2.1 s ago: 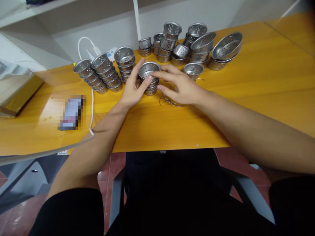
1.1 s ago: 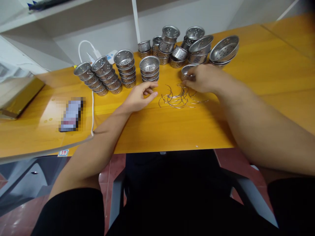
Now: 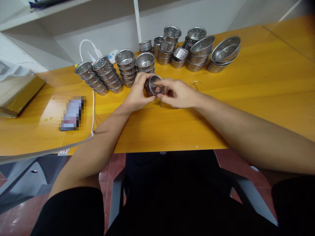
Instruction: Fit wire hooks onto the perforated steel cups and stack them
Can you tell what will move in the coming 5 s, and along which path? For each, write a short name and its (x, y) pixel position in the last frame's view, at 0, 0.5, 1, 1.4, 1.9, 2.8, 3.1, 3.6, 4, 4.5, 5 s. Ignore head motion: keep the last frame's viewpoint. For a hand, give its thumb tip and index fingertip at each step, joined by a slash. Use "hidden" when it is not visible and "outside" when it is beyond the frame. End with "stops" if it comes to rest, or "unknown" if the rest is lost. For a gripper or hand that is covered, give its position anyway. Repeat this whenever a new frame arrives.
stack of perforated steel cups: (146, 64) (146, 64) (146, 64) (146, 64) (146, 64) (146, 64) (146, 64) (146, 64) (146, 64) (156, 85) (155, 81)
perforated steel cup: (154, 85) (153, 85) (155, 87) (156, 85) (151, 79) (154, 69) (156, 60) (155, 61) (157, 65) stops
left hand: (159, 97)/(156, 78) (156, 95)/(155, 76) (158, 96)/(159, 79) (154, 94)/(160, 78) (158, 92)/(150, 69) (157, 83)/(145, 53) (148, 80)/(148, 53) (151, 82)/(147, 52) (154, 81)/(153, 56) (150, 78)/(153, 58) (151, 80)/(145, 53)
right hand: (154, 99)/(149, 89) (154, 87)/(160, 89) (155, 92)/(164, 91) (159, 90)/(166, 90) (174, 90)/(177, 86) (160, 82)/(156, 74) (158, 71)/(155, 66) (158, 67)/(154, 62) (159, 72)/(156, 65) (161, 70)/(156, 69) (154, 86)/(159, 54)

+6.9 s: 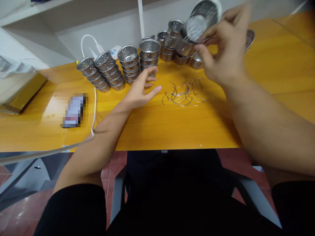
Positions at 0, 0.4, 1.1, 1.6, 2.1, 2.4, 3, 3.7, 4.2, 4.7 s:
perforated steel cup: (202, 20) (154, 78) (151, 81) (154, 82) (156, 83) (155, 81) (158, 83) (161, 86) (161, 82) (161, 82)
perforated steel cup: (187, 43) (150, 87) (148, 90) (150, 91) (150, 91) (148, 89) (148, 91) (150, 93) stops
pile of wire hooks: (184, 93) (184, 93) (191, 94) (224, 93) (231, 90) stops
left hand: (159, 89)/(157, 69) (160, 96)/(155, 66) (161, 92)/(153, 74) (163, 95)/(154, 75) (159, 95)/(157, 74) (162, 92)/(155, 72) (162, 94)/(158, 75) (165, 100)/(162, 81) (162, 93)/(157, 75) (162, 95)/(158, 76)
right hand: (195, 47)/(195, 39) (159, 90)/(154, 81) (172, 91)/(174, 77) (208, 88)/(207, 77) (176, 77)/(165, 76) (156, 89)/(150, 93) (163, 92)/(159, 88) (167, 94)/(173, 91) (194, 87)/(199, 82) (196, 75)/(192, 73)

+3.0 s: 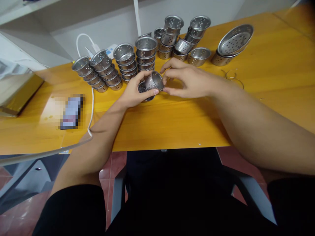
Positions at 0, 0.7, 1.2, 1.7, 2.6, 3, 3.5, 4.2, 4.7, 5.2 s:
perforated steel cup: (155, 82) (157, 86) (157, 81) (158, 81) (171, 76) stops
perforated steel cup: (145, 90) (146, 92) (147, 90) (148, 90) (151, 85) (153, 87) (154, 86) (154, 88) (154, 83) (156, 81)
curved wire hook: hidden hidden hidden hidden hidden hidden (159, 85) (161, 89) (203, 88) (201, 91)
left hand: (160, 93)/(155, 74) (163, 100)/(160, 80) (160, 92)/(155, 74) (160, 94)/(156, 75) (157, 99)/(148, 73) (157, 103)/(155, 78) (155, 102)/(154, 77) (155, 103)/(154, 78) (155, 97)/(151, 73) (154, 97)/(152, 71)
right hand: (160, 91)/(157, 87) (165, 93)/(170, 90) (193, 85)/(197, 80) (194, 73)/(190, 71) (167, 84)/(168, 81) (157, 97)/(158, 99) (157, 96)/(159, 92) (160, 100)/(165, 93) (200, 88)/(208, 79) (167, 91)/(160, 83)

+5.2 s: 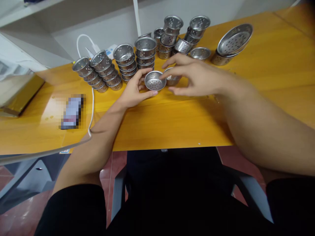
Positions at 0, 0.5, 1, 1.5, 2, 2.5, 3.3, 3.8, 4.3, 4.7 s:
perforated steel cup: (155, 81) (172, 64) (171, 70) (170, 69) (169, 72) stops
perforated steel cup: (200, 54) (200, 54) (200, 54) (200, 54) (197, 60) (164, 58) (150, 80) stops
curved wire hook: hidden hidden hidden hidden hidden hidden (157, 80) (156, 81) (156, 82) (163, 74)
right hand: (167, 91)/(160, 83) (177, 76)/(175, 74) (173, 81)/(176, 81) (169, 72)/(171, 70) (195, 68)/(193, 69) (161, 77)/(160, 74) (154, 85)/(159, 80) (152, 89)/(157, 83) (153, 94)/(156, 89) (159, 79)/(164, 75)

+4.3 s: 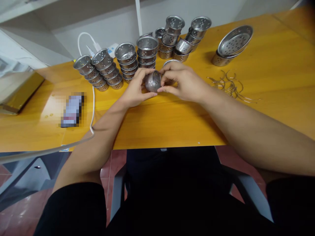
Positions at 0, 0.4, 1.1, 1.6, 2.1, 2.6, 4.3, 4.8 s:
perforated steel cup: (153, 81) (151, 81) (155, 80) (166, 60) (172, 63) stops
perforated steel cup: (235, 40) (235, 40) (235, 40) (235, 40) (235, 40) (235, 40) (243, 34) (239, 38)
curved wire hook: (157, 81) (164, 73) (202, 82) stops
left hand: (156, 99)/(155, 71) (156, 96)/(151, 73) (156, 95)/(152, 70) (153, 91)/(151, 65) (154, 91)/(152, 70) (154, 91)/(151, 73) stops
right hand: (154, 93)/(157, 89) (160, 79)/(165, 75) (182, 70)/(186, 64) (161, 81)/(165, 78) (165, 76)/(173, 75) (169, 81)/(171, 77) (247, 42)/(248, 17) (243, 46)/(247, 25)

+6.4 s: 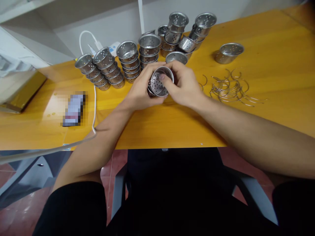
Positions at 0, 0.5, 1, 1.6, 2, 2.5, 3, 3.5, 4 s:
perforated steel cup: (162, 81) (159, 78) (155, 79) (154, 81) (154, 78) (158, 73) (178, 52) (177, 54) (176, 55)
perforated steel cup: (153, 88) (148, 86) (144, 86) (143, 86) (143, 85) (147, 89) (148, 86) (150, 87) (151, 87)
left hand: (169, 96)/(165, 68) (161, 99)/(159, 69) (157, 99)/(158, 68) (156, 99)/(155, 71) (157, 94)/(155, 70) (157, 92)/(156, 66) (157, 94)/(154, 68) (159, 101)/(156, 69) (158, 100)/(155, 68)
right hand: (153, 78)/(155, 74) (159, 78)/(161, 73) (161, 93)/(163, 90) (169, 98)/(172, 95) (185, 92)/(197, 84) (159, 89)/(155, 89) (173, 67)/(171, 68) (166, 72)/(169, 68) (165, 68)/(166, 70)

